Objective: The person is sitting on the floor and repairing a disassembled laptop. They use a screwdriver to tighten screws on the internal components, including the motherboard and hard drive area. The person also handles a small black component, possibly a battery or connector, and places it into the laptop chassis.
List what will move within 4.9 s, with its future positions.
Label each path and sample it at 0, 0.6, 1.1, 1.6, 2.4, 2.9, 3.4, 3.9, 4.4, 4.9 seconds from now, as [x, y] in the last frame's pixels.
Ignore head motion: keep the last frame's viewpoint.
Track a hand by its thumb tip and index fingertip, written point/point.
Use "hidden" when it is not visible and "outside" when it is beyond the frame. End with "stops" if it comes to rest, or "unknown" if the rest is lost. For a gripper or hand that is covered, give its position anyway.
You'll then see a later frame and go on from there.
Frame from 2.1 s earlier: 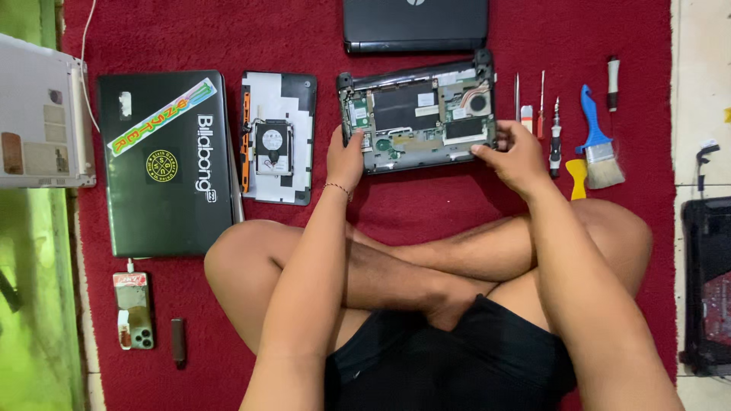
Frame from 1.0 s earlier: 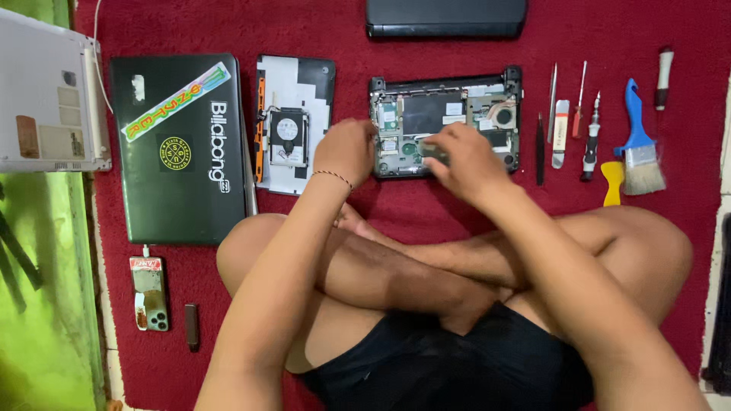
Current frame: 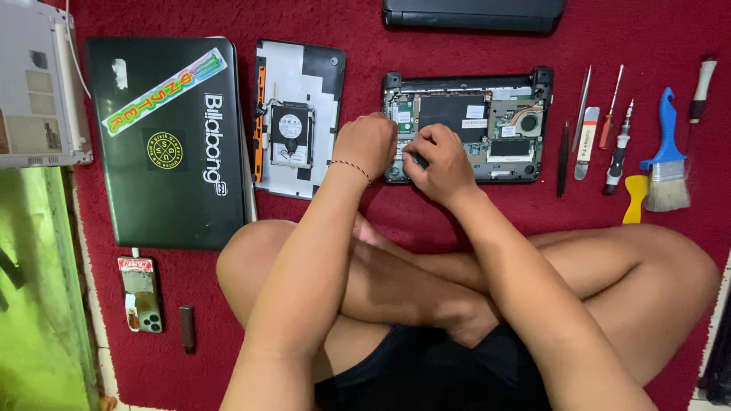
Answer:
right hand: [405, 153]/[408, 152] [406, 156]/[408, 155] [407, 148]/[409, 140] [407, 141]/[412, 128] stops

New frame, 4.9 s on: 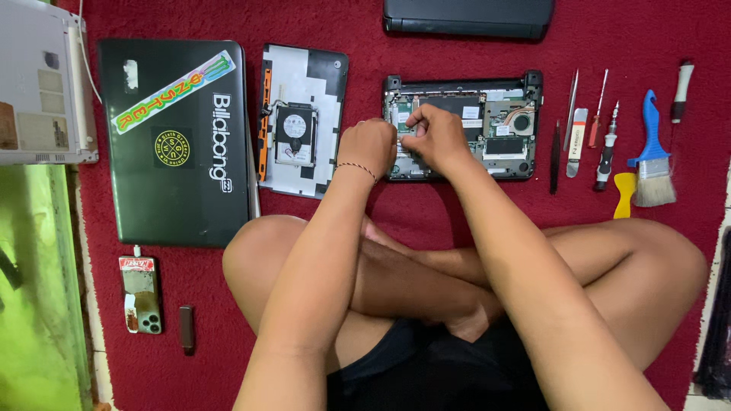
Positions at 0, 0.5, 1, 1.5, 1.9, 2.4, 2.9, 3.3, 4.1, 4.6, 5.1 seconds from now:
right hand: [401, 142]/[409, 128] [399, 141]/[410, 125] [401, 140]/[411, 126] [404, 137]/[409, 124] [403, 137]/[409, 123] [404, 138]/[410, 125] [399, 140]/[413, 126] [420, 134]/[418, 118] [409, 139]/[414, 123] stops

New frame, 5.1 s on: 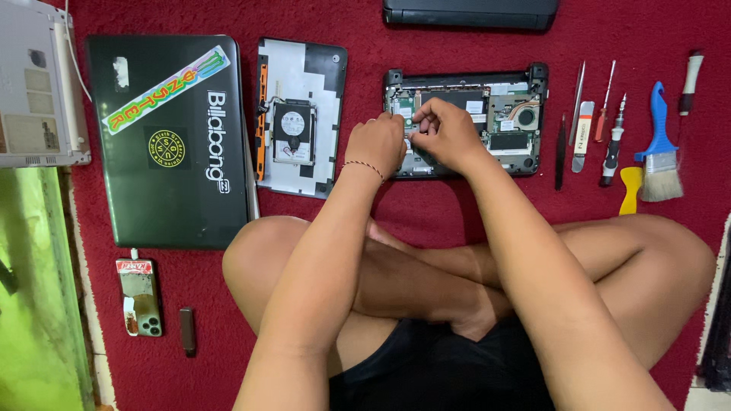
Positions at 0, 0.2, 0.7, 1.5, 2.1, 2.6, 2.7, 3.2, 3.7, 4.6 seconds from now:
small round black battery with wire: [292, 143] [292, 143] [292, 143] [292, 143] [292, 143] hidden hidden hidden hidden [425, 147]
black tweezers: [561, 152] [561, 152] [561, 152] [561, 152] [565, 129] [562, 140] [561, 142] [558, 152] stops
left hand: [399, 138]/[395, 133] [401, 138]/[395, 134] [400, 138]/[397, 135] [393, 152]/[386, 150] [406, 157]/[406, 134] [357, 127]/[350, 106] [343, 133]/[328, 113] [283, 129]/[265, 107] [293, 106]/[276, 96] [410, 148]/[414, 147]
right hand: [410, 136]/[417, 123] [408, 136]/[417, 121] [407, 135]/[416, 123] [480, 146]/[489, 122] [548, 148]/[554, 128] [543, 133]/[548, 118] [501, 147]/[503, 130] [325, 177]/[325, 159] [306, 148]/[306, 143] [433, 153]/[433, 142]

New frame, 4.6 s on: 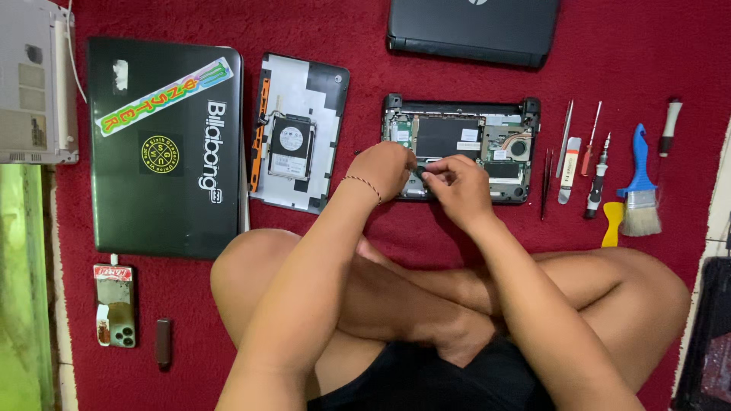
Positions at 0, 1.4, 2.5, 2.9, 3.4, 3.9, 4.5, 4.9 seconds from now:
left hand: [406, 171]/[410, 170] [411, 178]/[406, 176] [430, 183]/[422, 183] [430, 183]/[421, 182] [431, 183]/[423, 183] [427, 189]/[423, 191] [418, 179]/[416, 177] [427, 181]/[420, 177]
right hand: [428, 177]/[429, 167] [445, 194]/[442, 172] [442, 188]/[446, 176] [444, 188]/[447, 174] [443, 189]/[447, 171] [437, 187]/[447, 167] stops

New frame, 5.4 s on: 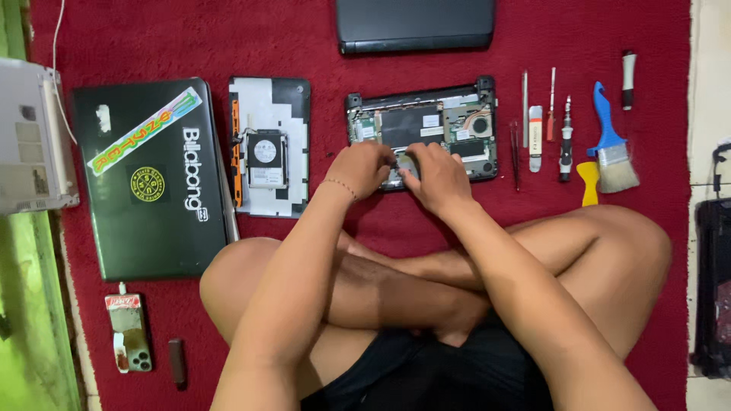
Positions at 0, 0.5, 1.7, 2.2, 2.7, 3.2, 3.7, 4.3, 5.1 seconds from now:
black and silver precision screwdriver: [567, 142] [567, 142] [426, 183] [421, 174] [444, 163] [462, 173] [461, 175] [458, 179] [371, 189]
left hand: [386, 168]/[389, 165] [388, 177]/[393, 163] [319, 165]/[318, 163] [323, 159]/[317, 158] [327, 154]/[329, 151] [378, 166]/[382, 164] [385, 170]/[390, 170] [363, 166]/[371, 166] [340, 187]/[339, 188]
right hand: [406, 172]/[410, 152] [541, 152]/[546, 128] [440, 194]/[441, 178] [434, 183]/[437, 169] [458, 172]/[466, 159] [473, 169]/[490, 161] [473, 169]/[487, 166] [468, 173]/[486, 167] [379, 187]/[382, 179]

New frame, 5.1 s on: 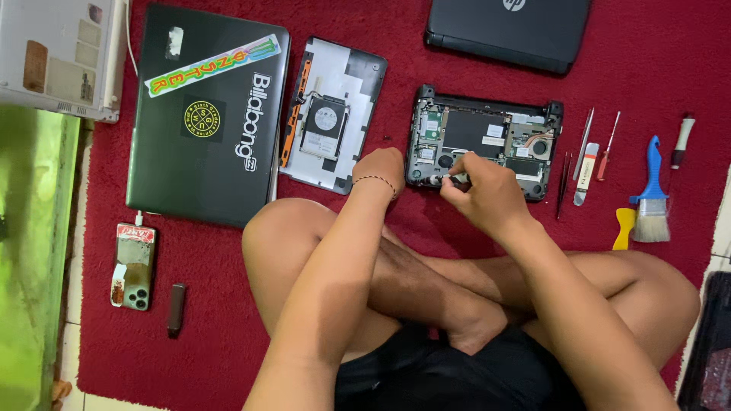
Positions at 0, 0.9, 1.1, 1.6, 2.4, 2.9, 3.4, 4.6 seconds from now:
black and silver precision screwdriver: [449, 179] [417, 169] [415, 171] [417, 164] hidden hidden hidden hidden
left hand: [396, 173]/[392, 174] [416, 177]/[420, 142] [421, 179]/[434, 144] [430, 180]/[432, 120] [380, 137]/[378, 127] [381, 141]/[383, 135] stops
right hand: [448, 180]/[453, 174] [419, 173]/[428, 155] [420, 174]/[431, 150] [426, 173]/[442, 167] stops

